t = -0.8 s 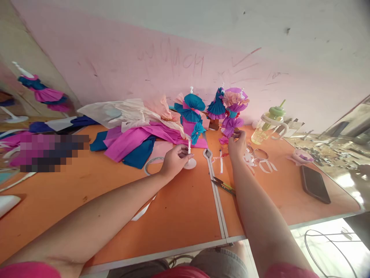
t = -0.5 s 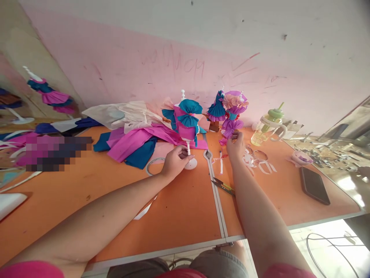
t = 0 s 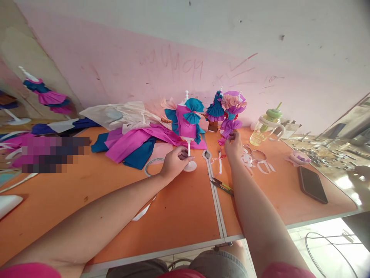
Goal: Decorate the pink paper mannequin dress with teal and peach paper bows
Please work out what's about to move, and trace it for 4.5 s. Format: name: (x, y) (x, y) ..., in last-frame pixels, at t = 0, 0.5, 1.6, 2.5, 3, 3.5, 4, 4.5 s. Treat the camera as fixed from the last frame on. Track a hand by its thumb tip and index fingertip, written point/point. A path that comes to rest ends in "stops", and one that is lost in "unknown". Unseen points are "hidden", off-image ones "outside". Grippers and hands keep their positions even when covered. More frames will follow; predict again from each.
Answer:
pink paper dress mannequin with teal and peach bows: (188, 126) (193, 129) (200, 129) (182, 129) (191, 131) (196, 134) (217, 123) (227, 123)
right hand: (230, 141)/(231, 136) (230, 142)/(230, 136) (229, 142)/(229, 136) (214, 144)/(210, 143) (193, 155)/(191, 149) (191, 154)/(193, 156) (208, 143)/(206, 143) (218, 141)/(217, 139)

